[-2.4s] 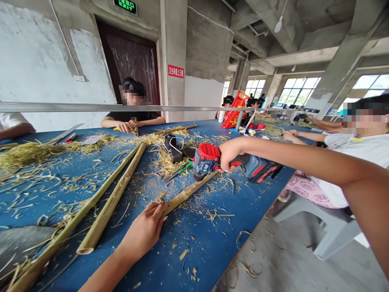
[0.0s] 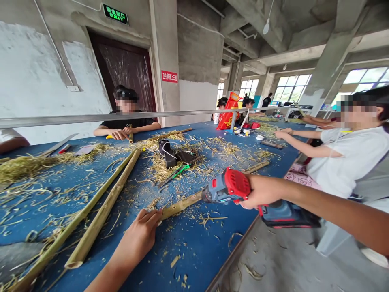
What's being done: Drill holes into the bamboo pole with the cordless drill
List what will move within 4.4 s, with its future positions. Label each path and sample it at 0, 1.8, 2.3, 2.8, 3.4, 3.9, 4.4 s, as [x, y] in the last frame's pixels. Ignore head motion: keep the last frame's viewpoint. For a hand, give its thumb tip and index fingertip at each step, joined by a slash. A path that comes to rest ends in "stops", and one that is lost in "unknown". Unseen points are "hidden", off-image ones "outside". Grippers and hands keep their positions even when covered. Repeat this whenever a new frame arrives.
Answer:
red and blue cordless drill: [249, 197] [227, 168] [227, 168] [229, 165] [248, 146] [238, 147] [238, 147]
long bamboo pole: [198, 197] hidden outside stops
right hand: [250, 207]/[246, 204] [229, 161]/[230, 166] [229, 161]/[231, 163] [232, 156]/[233, 155] [245, 147]/[251, 145] [237, 150]/[240, 149] [235, 152]/[240, 152]

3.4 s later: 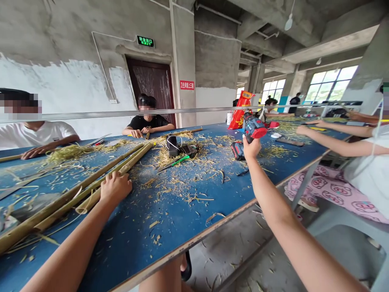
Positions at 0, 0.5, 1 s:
red and blue cordless drill: [249, 136] [240, 139] [241, 139]
left hand: [132, 180]/[129, 177] [124, 181]/[122, 177] [106, 188]/[96, 191]
right hand: [245, 137]/[253, 136] [238, 141]/[243, 141] [238, 144]/[243, 144]

